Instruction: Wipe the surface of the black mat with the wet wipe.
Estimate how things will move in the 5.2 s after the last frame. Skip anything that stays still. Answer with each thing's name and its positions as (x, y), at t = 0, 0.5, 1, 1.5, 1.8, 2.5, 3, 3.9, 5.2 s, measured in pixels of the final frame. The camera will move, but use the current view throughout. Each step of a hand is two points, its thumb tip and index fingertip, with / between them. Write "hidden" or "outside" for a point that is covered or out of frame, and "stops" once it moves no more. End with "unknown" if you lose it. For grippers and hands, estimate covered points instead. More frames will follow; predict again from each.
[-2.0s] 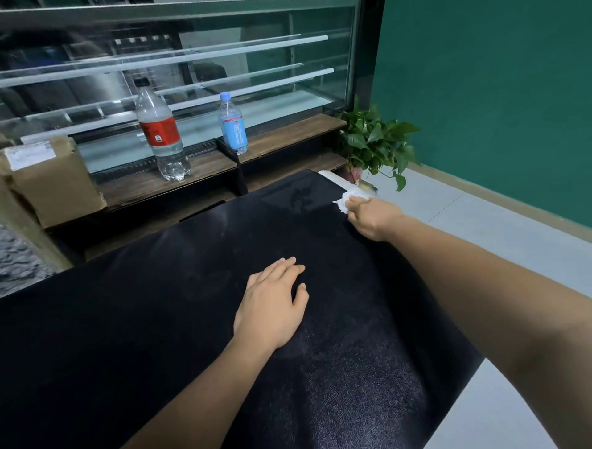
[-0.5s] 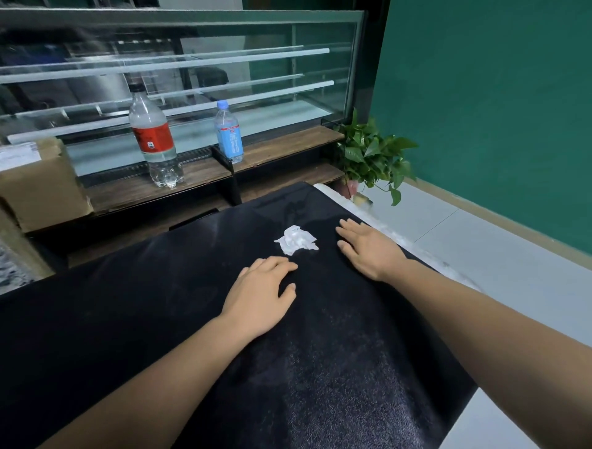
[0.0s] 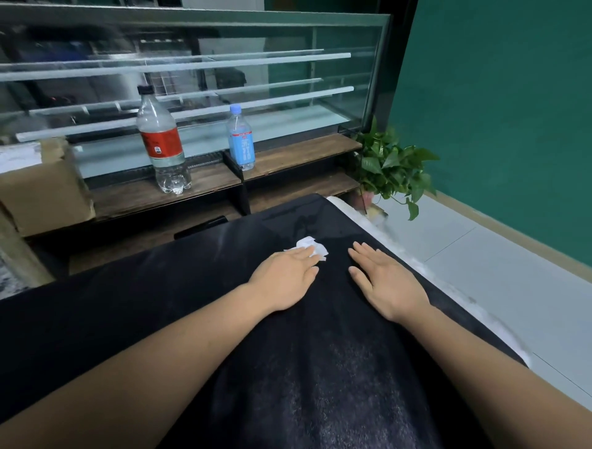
crumpled white wet wipe: (310, 248) (272, 222) (249, 212) (302, 221) (332, 231) (284, 207) (276, 203) (347, 224) (327, 205)
left hand: (313, 266)/(320, 253) (268, 236)/(278, 230) (246, 220)/(252, 216) (303, 231)/(307, 231) (334, 244)/(337, 241) (281, 218)/(289, 218) (279, 209)/(274, 213) (340, 236)/(352, 230) (324, 214)/(333, 213)

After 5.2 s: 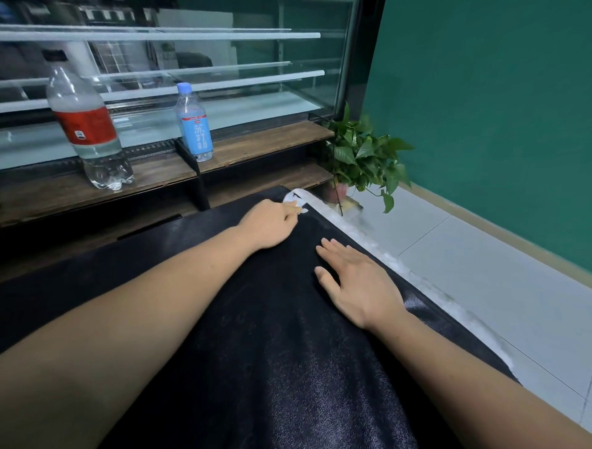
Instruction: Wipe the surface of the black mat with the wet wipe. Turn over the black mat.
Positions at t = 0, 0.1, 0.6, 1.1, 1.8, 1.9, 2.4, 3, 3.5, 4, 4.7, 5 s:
crumpled white wet wipe: (295, 200) (311, 208) (309, 202) (273, 187) (299, 201) (309, 205) (329, 231) (273, 284) hidden hidden hidden hidden
left hand: (292, 211)/(303, 209) (305, 218)/(318, 215) (301, 213)/(312, 209) (268, 195)/(279, 194) (296, 212)/(307, 206) (305, 218)/(316, 211) (324, 249)/(328, 255) (252, 283)/(265, 268) unknown
right hand: (321, 265)/(319, 243) (321, 265)/(319, 243) (321, 265)/(319, 243) (321, 266)/(318, 243) (322, 266)/(320, 244) (324, 265)/(324, 240) (336, 260)/(343, 221) (300, 289)/(289, 268) unknown

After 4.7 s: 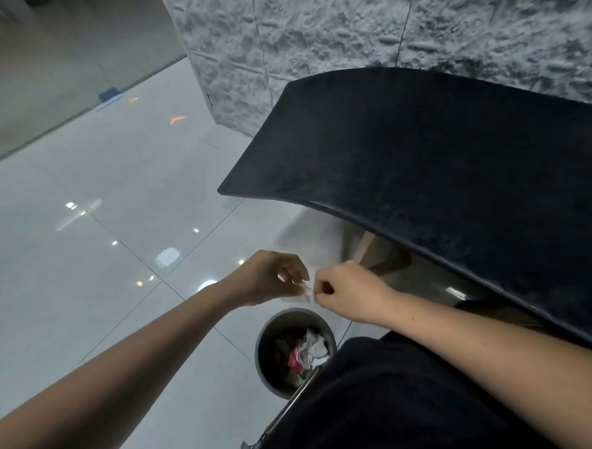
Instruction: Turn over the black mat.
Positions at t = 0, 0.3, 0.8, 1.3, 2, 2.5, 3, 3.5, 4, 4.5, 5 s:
crumpled white wet wipe: (306, 290) (298, 335) hidden hidden hidden hidden hidden hidden hidden hidden hidden
black leather mat: (518, 194) (518, 194) (518, 194) (518, 194) outside outside outside outside outside outside outside
left hand: (301, 290)/(306, 280) (297, 283)/(302, 271) (408, 251)/(420, 243) (566, 298)/(586, 282) (527, 321)/(580, 300) (550, 295)/outside outside outside unknown
right hand: (318, 294)/(320, 298) (333, 290)/(325, 289) (465, 260)/(456, 254) outside outside outside outside outside unknown

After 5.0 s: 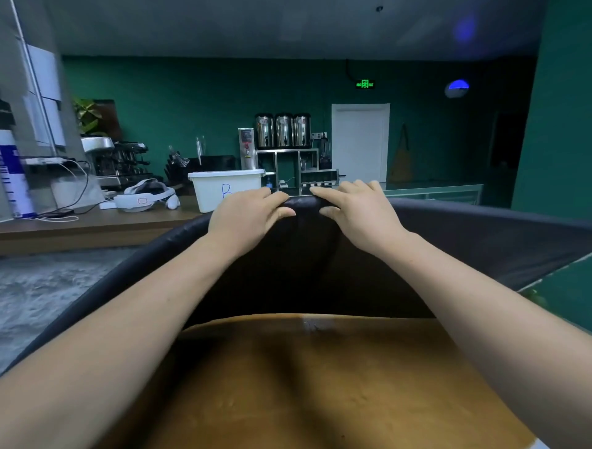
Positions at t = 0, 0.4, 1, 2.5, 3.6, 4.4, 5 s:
black leather mat: (301, 255) (289, 251) (294, 280) (278, 302) (281, 319) (303, 346) (295, 349)
left hand: (291, 209)/(277, 201) (281, 173)/(273, 176) (293, 156)/(277, 161) (309, 233)/(301, 225) (301, 248)/(298, 242) (300, 280)/(295, 263) (298, 291)/(294, 266)
right hand: (324, 204)/(316, 182) (314, 175)/(308, 159) (322, 169)/(323, 146) (329, 397)/(330, 377) (343, 393)/(333, 389) outside outside/(359, 445)

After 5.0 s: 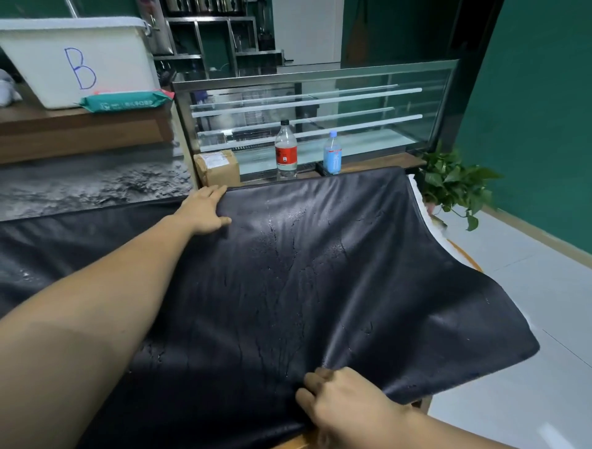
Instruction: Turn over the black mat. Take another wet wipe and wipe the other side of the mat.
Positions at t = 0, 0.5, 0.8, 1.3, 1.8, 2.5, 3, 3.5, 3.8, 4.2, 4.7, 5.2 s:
black leather mat: (227, 305) (230, 320) (234, 327) (233, 326) (190, 347) stops
teal and red wet wipe pack: (125, 101) (125, 101) (125, 101) (125, 101) (125, 101) (125, 101) (125, 101) (125, 101) (125, 101) (131, 96) (137, 121) (205, 282)
left hand: (230, 219)/(222, 185) (237, 262)/(225, 240) (242, 274)/(228, 254) (247, 279)/(234, 253) (240, 302)/(228, 276) (241, 311)/(229, 285) (238, 317)/(227, 289) (124, 175)/(121, 165) (76, 85)/(75, 80) (116, 99)/(110, 84) (116, 134)/(109, 111) (188, 301)/(184, 269)
right hand: (320, 418)/(316, 410) (320, 446)/(326, 426) (325, 444)/(313, 405) (296, 357)/(298, 330) (287, 339)/(290, 303) (291, 351)/(292, 313) (290, 356)/(287, 318) (206, 226)/(212, 219) (152, 115)/(160, 114) (147, 92)/(159, 88) (161, 115)/(174, 114) (223, 283)/(239, 254)

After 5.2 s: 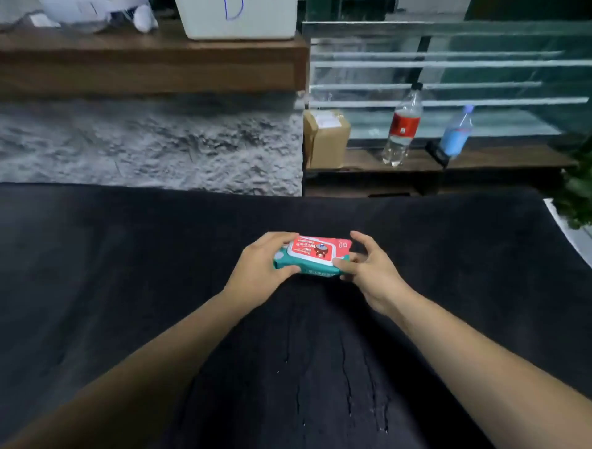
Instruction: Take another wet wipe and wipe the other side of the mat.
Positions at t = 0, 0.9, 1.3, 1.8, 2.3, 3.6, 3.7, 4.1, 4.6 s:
teal and red wet wipe pack: (313, 255) (319, 288) (321, 289) (318, 288) (313, 289) (316, 289) stops
left hand: (297, 271)/(298, 237) (323, 293)/(322, 271) (321, 296)/(322, 277) (309, 297)/(305, 303) (309, 315)/(302, 267) (308, 314)/(306, 271) (309, 315)/(306, 272) (309, 313)/(304, 277) (307, 277)/(306, 281)
right hand: (334, 262)/(350, 234) (323, 295)/(325, 270) (324, 302)/(328, 278) (318, 290)/(321, 268) (304, 284)/(313, 280) (301, 278)/(320, 284) (307, 275)/(322, 282) (343, 280)/(346, 285) (348, 284)/(346, 288)

